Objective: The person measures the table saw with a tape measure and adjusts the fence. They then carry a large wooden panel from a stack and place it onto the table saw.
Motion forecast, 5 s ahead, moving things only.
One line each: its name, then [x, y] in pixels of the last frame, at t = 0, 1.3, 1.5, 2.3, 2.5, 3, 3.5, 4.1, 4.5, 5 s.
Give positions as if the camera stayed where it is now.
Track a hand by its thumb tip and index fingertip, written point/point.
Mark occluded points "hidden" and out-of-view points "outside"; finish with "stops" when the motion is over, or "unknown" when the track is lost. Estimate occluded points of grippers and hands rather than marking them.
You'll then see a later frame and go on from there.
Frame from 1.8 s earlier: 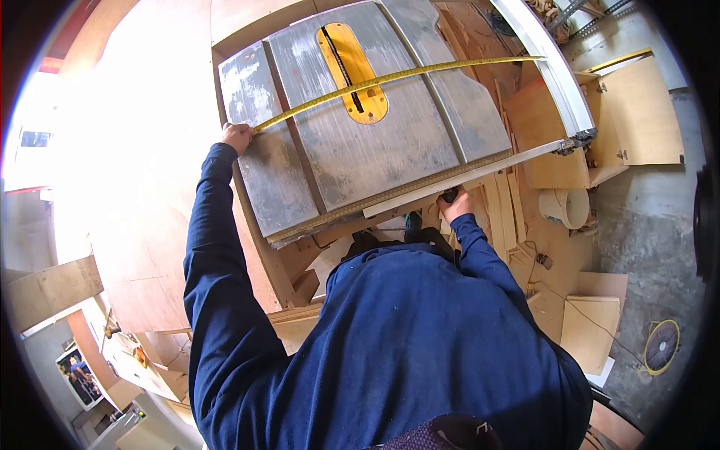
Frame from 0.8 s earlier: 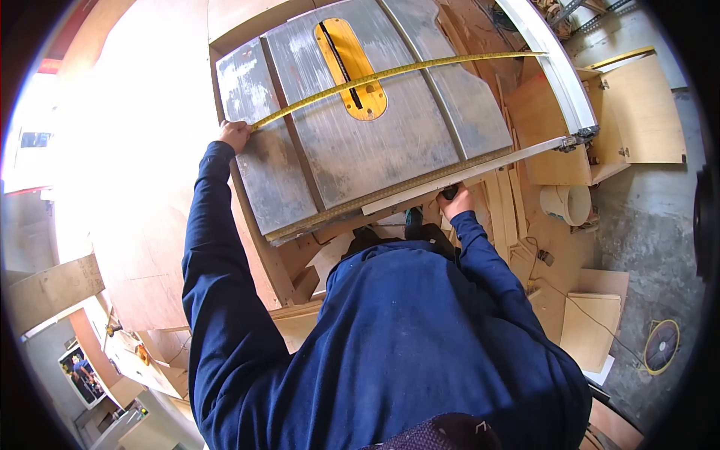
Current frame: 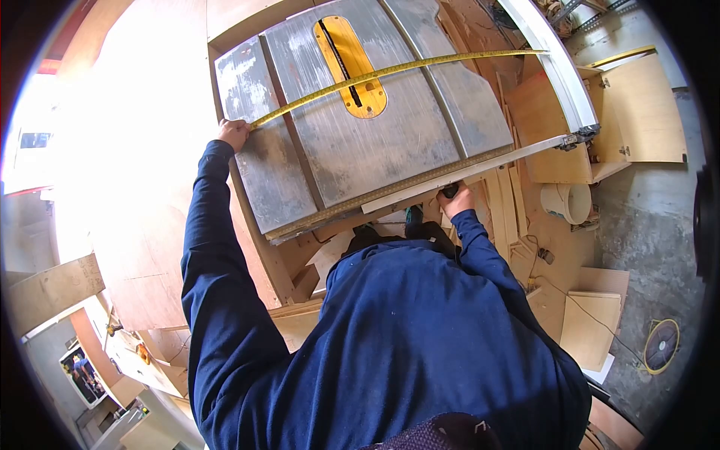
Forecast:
yellow tape measure: [377, 74] [388, 76] [382, 79] [387, 388] [428, 385] [428, 368] [403, 356] hidden hidden hidden
silver table saw fence: [558, 61] [543, 52] stops
left hand: [248, 124]/[245, 135] [246, 127]/[245, 135] [247, 133]/[246, 138] [389, 384]/[361, 388] [431, 382]/[408, 385] [433, 365]/[431, 363] [410, 352]/[400, 352] [352, 395]/[334, 392] [328, 430]/[321, 428] [295, 428]/[296, 427]
right hand: [440, 192]/[449, 183] [483, 154]/[475, 153] [451, 147]/[446, 151] [439, 248]/[445, 249] [402, 245]/[405, 249] [334, 222]/[330, 213] [342, 279]/[343, 278] [370, 329]/[368, 318] [327, 357]/[332, 356] [280, 361]/[288, 355]

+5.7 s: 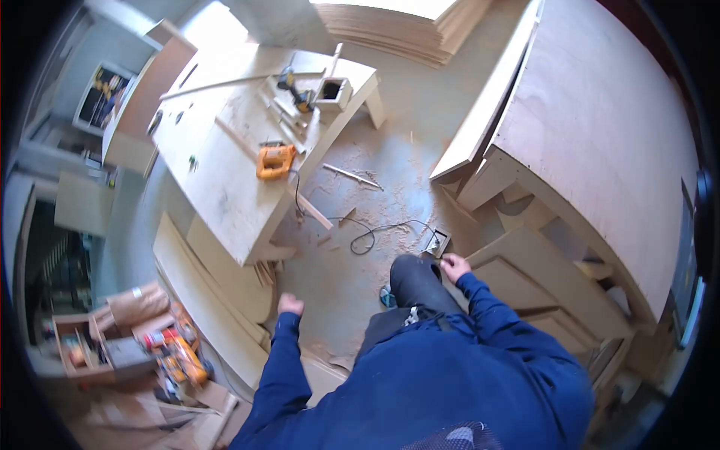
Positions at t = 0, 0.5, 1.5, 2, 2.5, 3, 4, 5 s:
large pale plywood panel: [388, 6] [388, 6] [388, 6] [388, 6] outside outside outside outside
left hand: [298, 302]/[294, 298] [346, 160]/[343, 162] [383, 18]/[380, 18] [373, 15]/[370, 18] [367, 13]/[365, 16] outside/[343, 4] outside outside
right hand: [442, 262]/[443, 257] [426, 145]/[427, 148] [442, 17]/[442, 19] [431, 9]/[432, 15] [434, 21]/[433, 28] [441, 7]/[439, 13] outside outside

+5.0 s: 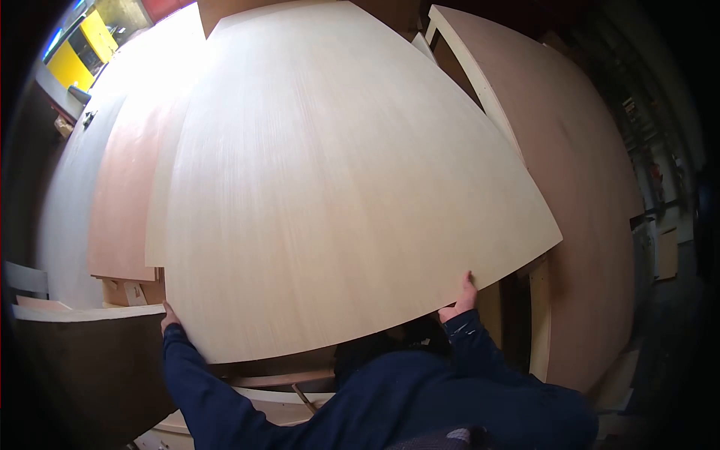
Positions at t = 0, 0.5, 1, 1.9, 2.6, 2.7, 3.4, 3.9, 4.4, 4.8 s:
large pale plywood panel: [326, 163] [339, 207] [349, 227] [358, 250] [441, 287] [448, 295] [466, 328] [469, 330] [450, 320] [448, 320]
left hand: [163, 299]/[174, 321] [195, 339]/[203, 354] [228, 382]/[234, 390] [347, 418]/[347, 416] [449, 441]/[455, 430] [459, 440]/[464, 430] [491, 447]/[489, 437] [474, 428]/[458, 422] [396, 413]/[392, 411] [377, 421]/[374, 408]
right hand: [470, 269]/[452, 263] [486, 301]/[471, 293] [502, 322]/[495, 316] [410, 439]/[410, 427] outside outside outside/[511, 449] [551, 421]/[548, 418] [521, 441]/[518, 439] [526, 438]/[522, 435]

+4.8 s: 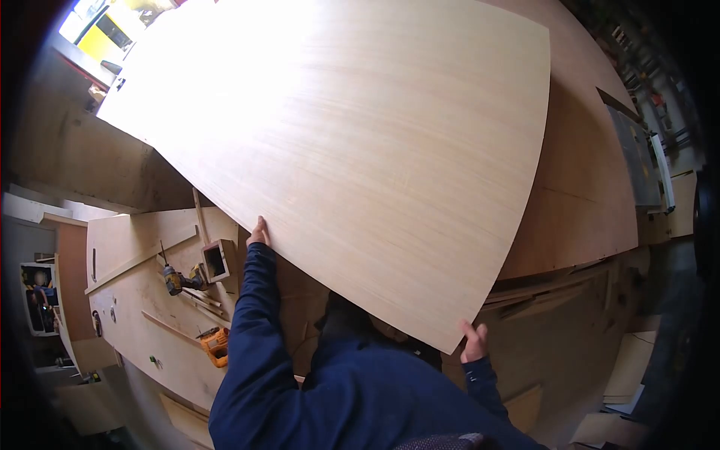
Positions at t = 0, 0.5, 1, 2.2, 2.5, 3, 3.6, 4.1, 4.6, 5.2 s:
large pale plywood panel: [349, 129] [369, 147] [490, 226] [549, 295] [562, 302] [557, 307] [569, 296] [602, 297] [628, 276] [629, 257]
left hand: [251, 215]/[263, 218] [252, 203]/[263, 214] [363, 302]/[357, 311] [452, 359]/[430, 366] [513, 381]/[494, 383] [503, 378]/[478, 382] [504, 380]/[480, 382] [552, 365]/[531, 370] [608, 325]/[591, 335] [603, 329]/[592, 330]
right hand: [467, 320]/[463, 318] [493, 298]/[497, 304] [584, 377]/[583, 373] [578, 378]/[573, 378] [571, 377]/[569, 373] [565, 380]/[562, 375] [559, 382]/[554, 377] [598, 358]/[593, 355] [634, 303]/[632, 299] [629, 308]/[623, 312]

